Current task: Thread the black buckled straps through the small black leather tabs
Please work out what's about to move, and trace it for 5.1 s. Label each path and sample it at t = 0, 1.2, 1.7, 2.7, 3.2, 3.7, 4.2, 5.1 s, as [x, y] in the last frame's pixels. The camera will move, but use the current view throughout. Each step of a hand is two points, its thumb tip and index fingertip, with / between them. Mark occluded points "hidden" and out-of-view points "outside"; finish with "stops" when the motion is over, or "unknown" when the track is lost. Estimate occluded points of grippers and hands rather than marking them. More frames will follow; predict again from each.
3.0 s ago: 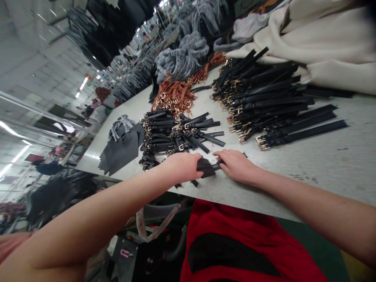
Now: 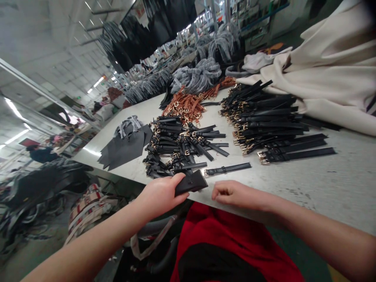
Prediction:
flat black handheld piece (tab or trimmer): [189, 183] [212, 166] [219, 167] [192, 165] [188, 189] [190, 190] [193, 190] [184, 199]
left hand: [186, 194]/[184, 179] [214, 170]/[208, 162] [215, 171]/[209, 163] [194, 173]/[187, 164] [187, 199]/[183, 187] [189, 200]/[185, 189] [192, 199]/[187, 187] [183, 209]/[179, 196]
right hand: [217, 196]/[213, 200] [226, 165]/[222, 162] [226, 165]/[222, 163] [225, 167]/[222, 167] [222, 169]/[222, 168] [218, 174]/[217, 172] [219, 174]/[217, 171] [216, 172]/[215, 175]

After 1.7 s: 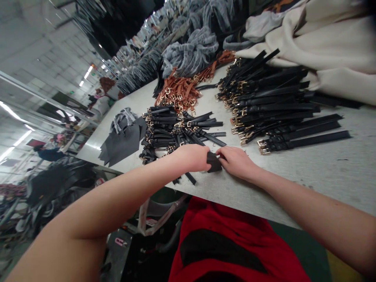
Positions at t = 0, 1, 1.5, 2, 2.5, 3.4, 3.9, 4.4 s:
flat black handheld piece (tab or trimmer): [211, 162] [180, 163] [178, 189] [180, 190] [183, 189] [174, 199] [176, 200] [190, 176]
black strap with gold buckle: [224, 158] [219, 164] [218, 166] [218, 164] [219, 165] [216, 167] [216, 168] [221, 165]
left hand: [206, 168]/[201, 158] [182, 173]/[176, 162] [177, 200]/[173, 186] [179, 201]/[175, 188] [181, 200]/[178, 186] [172, 211]/[170, 196] [173, 213]/[170, 198] [191, 185]/[186, 173]
right hand: [221, 158]/[216, 155] [219, 160]/[216, 160] [215, 163]/[216, 161] [212, 168]/[211, 166] [213, 168]/[211, 165] [210, 166]/[209, 169] [211, 166]/[213, 167] [222, 159]/[219, 157]

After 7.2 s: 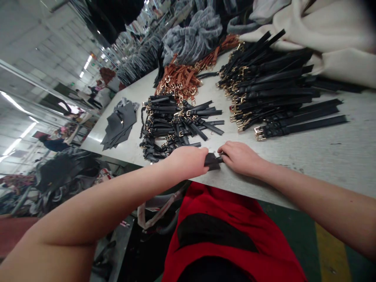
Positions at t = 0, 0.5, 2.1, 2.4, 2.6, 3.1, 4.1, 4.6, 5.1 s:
flat black handheld piece (tab or trimmer): [210, 161] [205, 159] [172, 193] [170, 195] [167, 195] [164, 201] [159, 204] [161, 196] [180, 166]
black strap with gold buckle: [224, 158] [223, 157] [254, 147] hidden hidden hidden hidden hidden hidden
black strap with gold buckle: hidden hidden hidden hidden hidden hidden [183, 144] [201, 163] [204, 162]
left hand: [208, 166]/[202, 157] [202, 166]/[196, 155] [169, 202]/[172, 188] [167, 204]/[170, 190] [166, 205]/[168, 192] [162, 214]/[163, 200] [158, 217]/[159, 203] [159, 206]/[161, 194] [178, 173]/[175, 165]
right hand: [223, 155]/[220, 154] [223, 155]/[220, 153] [259, 149]/[250, 145] unknown

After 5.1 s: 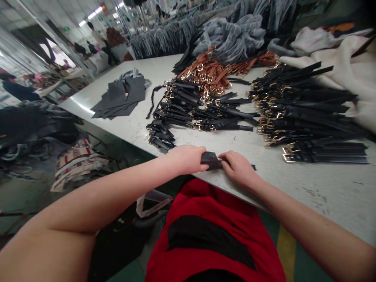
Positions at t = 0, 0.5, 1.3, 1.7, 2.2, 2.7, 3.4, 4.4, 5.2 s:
flat black handheld piece (tab or trimmer): [208, 161] [218, 160] [208, 163] [206, 161] [189, 169] [203, 171] [223, 169] [201, 173] [189, 174]
black strap with gold buckle: [228, 164] [227, 164] [227, 165] [228, 165] [229, 164] [231, 171] [234, 170] stops
left hand: [207, 168]/[200, 159] [216, 165]/[210, 155] [205, 168]/[197, 158] [205, 166]/[197, 156] [189, 179]/[182, 170] [205, 178]/[196, 167] [226, 174]/[217, 163] [204, 181]/[195, 170] [187, 183]/[181, 174]
right hand: [222, 162]/[219, 159] [225, 160]/[219, 154] [225, 160]/[220, 156] [225, 160]/[220, 155] [227, 167]/[229, 164] [234, 171]/[230, 169] [236, 167]/[231, 163] [229, 175]/[229, 169] [230, 174]/[231, 170]

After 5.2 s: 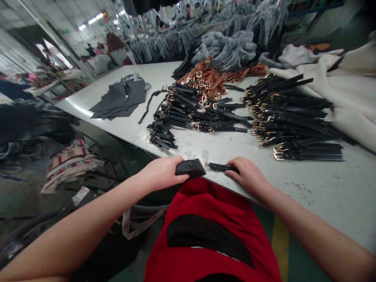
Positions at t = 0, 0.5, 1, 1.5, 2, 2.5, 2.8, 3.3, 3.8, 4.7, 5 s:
flat black handheld piece (tab or trimmer): [189, 168] [190, 175] [185, 174] [177, 173] [186, 171] [195, 172] [196, 173] [210, 159] [225, 156] [208, 158] [212, 159]
black strap with gold buckle: [229, 168] [303, 133] stops
black strap with gold buckle: hidden hidden [215, 127] [218, 145] [226, 159] [231, 160] [231, 160] [236, 162] stops
left hand: [187, 176]/[181, 168] [188, 182]/[185, 176] [182, 183]/[182, 175] [175, 181]/[174, 174] [184, 181]/[182, 172] [193, 183]/[188, 171] [195, 184]/[189, 173] [211, 166]/[202, 158] [224, 160]/[216, 151] [209, 163]/[200, 155] [214, 164]/[205, 156]
right hand: [225, 171]/[226, 167] [315, 137]/[309, 135] [226, 126]/[222, 118] [210, 147]/[207, 143] [216, 161]/[214, 157] [223, 162]/[217, 158] [221, 161]/[220, 158] [229, 164]/[223, 158] [234, 160]/[225, 148] [234, 159]/[229, 158] [233, 159]/[229, 158]

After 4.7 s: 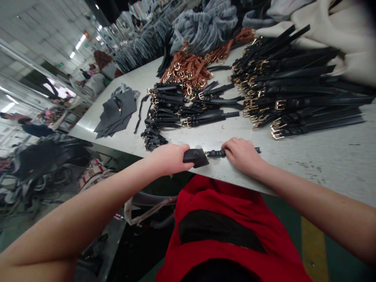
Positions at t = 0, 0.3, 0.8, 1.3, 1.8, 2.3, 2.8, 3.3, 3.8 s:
flat black handheld piece (tab or trimmer): [194, 157] [199, 158] [206, 157] [183, 170] [198, 156] [215, 150] [206, 151] [213, 152] [193, 162]
black strap with gold buckle: [232, 153] [230, 152] [233, 152] [230, 154] [228, 151] [232, 149] [229, 150] [230, 150] [224, 154]
left hand: [194, 163]/[187, 155] [200, 162]/[193, 155] [203, 163]/[197, 154] [181, 179]/[175, 171] [198, 163]/[192, 154] [209, 155]/[203, 146] [209, 156]/[203, 147] [207, 158]/[202, 148] [192, 169]/[186, 160]
right hand: [227, 150]/[223, 149] [226, 150]/[223, 149] [227, 150]/[224, 149] [221, 154]/[221, 152] [221, 149]/[220, 149] [225, 147]/[220, 144] [223, 146]/[218, 143] [222, 148]/[217, 146] [216, 158]/[213, 154]

